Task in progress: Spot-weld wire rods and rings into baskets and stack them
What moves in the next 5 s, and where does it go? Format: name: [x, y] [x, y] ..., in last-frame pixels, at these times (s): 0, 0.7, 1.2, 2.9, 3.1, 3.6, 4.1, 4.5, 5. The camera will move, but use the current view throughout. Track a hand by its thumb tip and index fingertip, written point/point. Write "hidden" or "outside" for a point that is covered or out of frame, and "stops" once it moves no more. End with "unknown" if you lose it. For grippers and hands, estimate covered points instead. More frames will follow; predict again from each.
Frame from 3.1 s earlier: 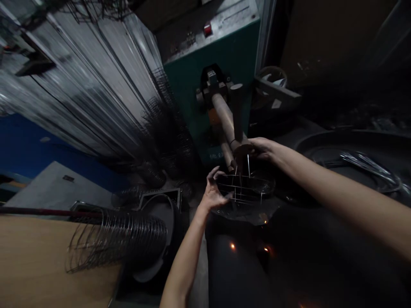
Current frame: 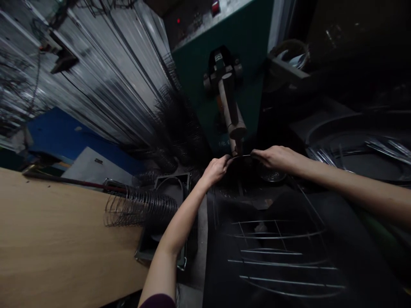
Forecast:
round wire basket: [279, 257] [255, 246] [255, 242] [225, 183] [221, 181] [218, 179] stops
curved wire handle: [240, 156] [239, 154] [244, 155] [253, 162] [250, 162] [246, 160] [245, 159] [246, 157] [242, 155]
left hand: [232, 159]/[232, 163] [224, 158]/[225, 162] [224, 159]/[226, 163] [205, 179]/[209, 178] [203, 179]/[207, 178] [200, 176]/[207, 181] [201, 172]/[207, 175] [201, 170]/[206, 171] [200, 168]/[204, 167]
right hand: [255, 158]/[251, 156] [253, 155]/[255, 162] [266, 162]/[265, 170] [317, 183]/[311, 185] [260, 166]/[262, 168] [244, 163]/[246, 164] [246, 161]/[246, 160] [246, 160]/[247, 159] [257, 167]/[257, 168]

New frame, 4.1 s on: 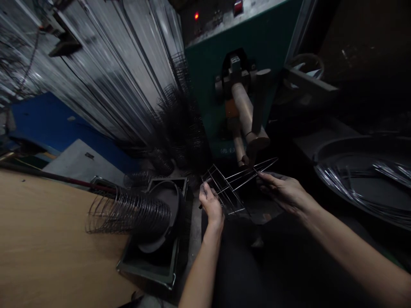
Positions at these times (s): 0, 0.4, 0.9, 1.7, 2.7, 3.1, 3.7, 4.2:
round wire basket: [223, 190] [225, 189] [225, 189] [240, 214] [242, 217] [238, 198] [225, 193] [225, 192]
curved wire handle: [257, 172] [257, 170] [253, 166] [276, 188] [259, 180] [277, 176] [261, 174] [255, 172]
left hand: [205, 181]/[211, 184] [205, 178]/[210, 180] [203, 176]/[208, 176] [222, 218]/[226, 218] [216, 199]/[222, 206] [215, 189]/[219, 196] [207, 184]/[211, 190] [204, 181]/[209, 188]
right hand: [257, 174]/[259, 174] [258, 172]/[259, 172] [270, 182]/[271, 183] [260, 217]/[260, 214] unknown

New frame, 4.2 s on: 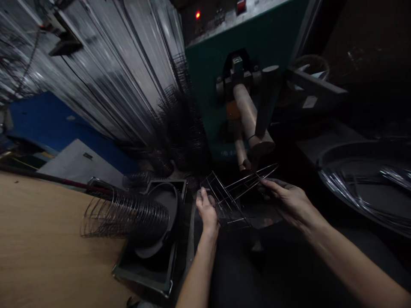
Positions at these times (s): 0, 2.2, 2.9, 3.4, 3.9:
round wire basket: hidden hidden [87, 235] [99, 223] [208, 214]

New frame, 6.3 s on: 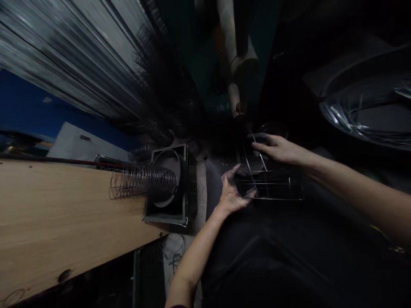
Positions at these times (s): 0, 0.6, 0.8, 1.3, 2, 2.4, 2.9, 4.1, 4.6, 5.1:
round wire basket: [270, 185] [248, 141] [246, 137] [246, 127] [240, 130] [241, 134] [241, 134] [246, 135] [241, 137] [237, 139]
short wire rod: [260, 156] [254, 122] [250, 120] [245, 123] [238, 126] [239, 128] [239, 128] [243, 130] hidden hidden
curved wire handle: hidden hidden hidden hidden hidden hidden hidden [262, 91] [242, 105] [235, 120]
left hand: [256, 194]/[237, 163] [245, 147]/[223, 122] [244, 143]/[221, 118] [239, 134]/[216, 108] [234, 134]/[216, 109] [218, 173]/[204, 159] [336, 158]/[338, 139] [233, 129]/[212, 103] unknown
right hand: [252, 142]/[247, 140] [241, 97]/[245, 99] [240, 97]/[243, 96] [231, 91]/[241, 91] [265, 81]/[262, 85] unknown

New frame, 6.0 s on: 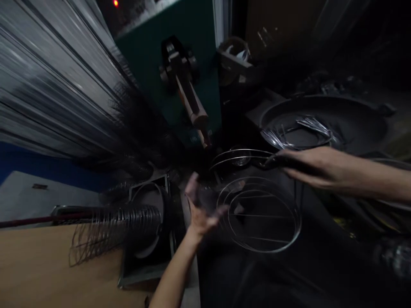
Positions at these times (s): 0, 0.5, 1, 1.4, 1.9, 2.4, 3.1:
round wire basket: [260, 214] [259, 226] [252, 221] [252, 221] [237, 194] [218, 164] [217, 159]
curved wire handle: [247, 155] [238, 167] [231, 166] [239, 170] [227, 154] [217, 140] [216, 143]
left hand: [232, 214]/[219, 188] [253, 173]/[254, 175] [240, 171]/[239, 174] [249, 245]/[246, 219] [230, 198]/[214, 182] [218, 170]/[199, 154] [212, 162]/[193, 143]
right hand: [276, 168]/[266, 164] [227, 157]/[217, 156] [244, 174]/[238, 167] [232, 192]/[242, 195] [217, 166]/[224, 163] [206, 140]/[212, 137] [203, 134]/[211, 133]

